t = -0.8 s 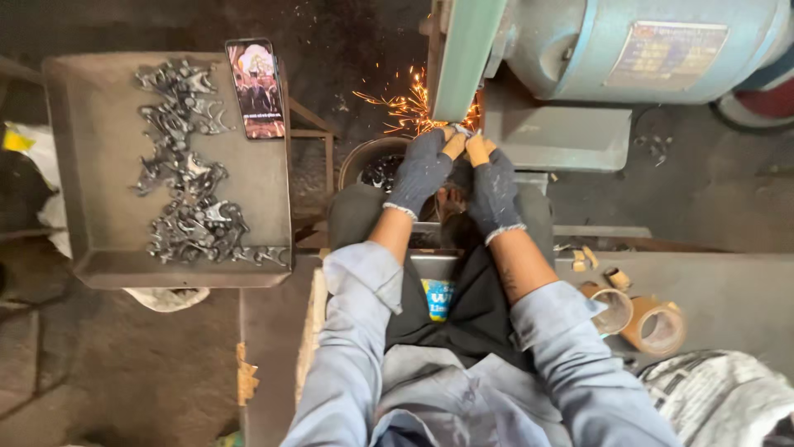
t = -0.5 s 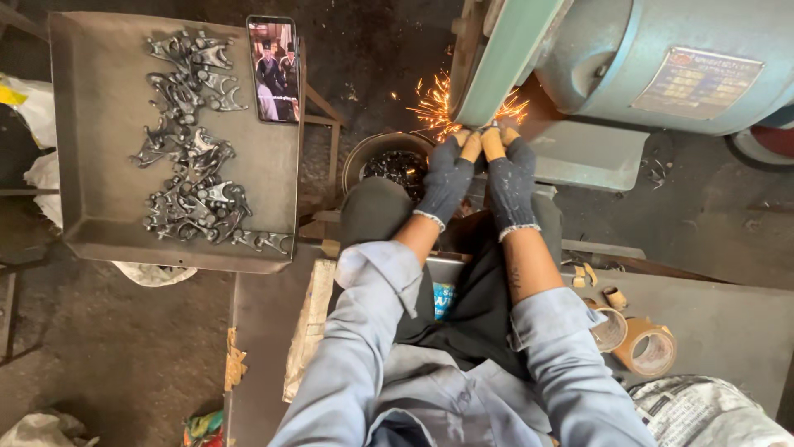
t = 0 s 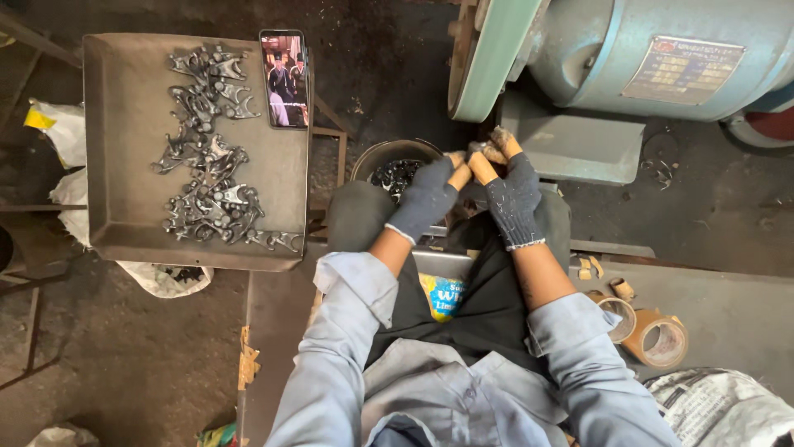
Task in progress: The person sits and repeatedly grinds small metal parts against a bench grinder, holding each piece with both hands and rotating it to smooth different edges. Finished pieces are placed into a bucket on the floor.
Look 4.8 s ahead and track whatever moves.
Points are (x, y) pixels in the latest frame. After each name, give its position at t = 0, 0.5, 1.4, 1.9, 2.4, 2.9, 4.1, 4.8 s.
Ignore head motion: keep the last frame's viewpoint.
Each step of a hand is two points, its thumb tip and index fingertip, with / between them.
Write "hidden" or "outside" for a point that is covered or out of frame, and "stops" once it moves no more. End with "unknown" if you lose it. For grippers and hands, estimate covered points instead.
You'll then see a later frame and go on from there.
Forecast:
small forked metal part: (478, 149) (467, 129) (475, 129) (462, 128) (484, 129) (469, 166) (470, 187) (451, 134)
left hand: (473, 170)/(469, 161) (465, 154)/(462, 148) (459, 142)/(478, 138) (458, 135)/(455, 131) (485, 135)/(479, 136) (461, 187)/(469, 149) (478, 216)/(470, 167) (462, 141)/(470, 142)
right hand: (476, 156)/(492, 137) (469, 129)/(469, 137) (464, 130)/(460, 139) (470, 129)/(461, 133) (496, 134)/(482, 137) (463, 189)/(470, 171) (477, 196)/(459, 185) (458, 141)/(457, 150)

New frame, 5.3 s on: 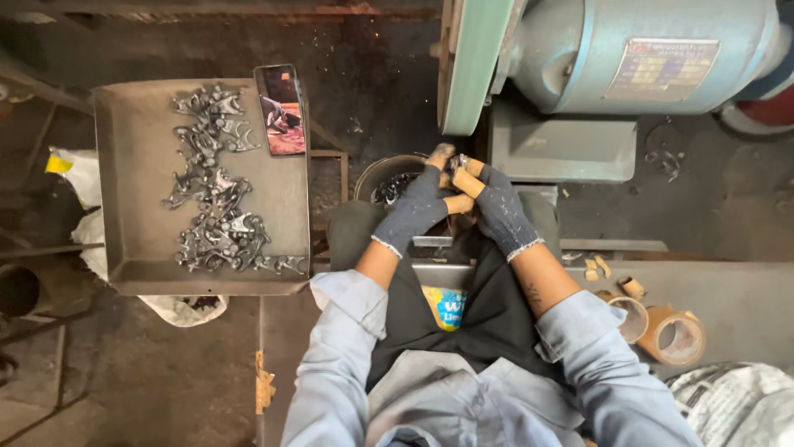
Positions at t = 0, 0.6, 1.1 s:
small forked metal part: (457, 165) (477, 153) (480, 162)
left hand: (467, 199)/(457, 153) (477, 171)/(474, 188) (481, 179)/(482, 185)
right hand: (456, 171)/(447, 170) (487, 150)/(475, 154) (491, 161)/(483, 162)

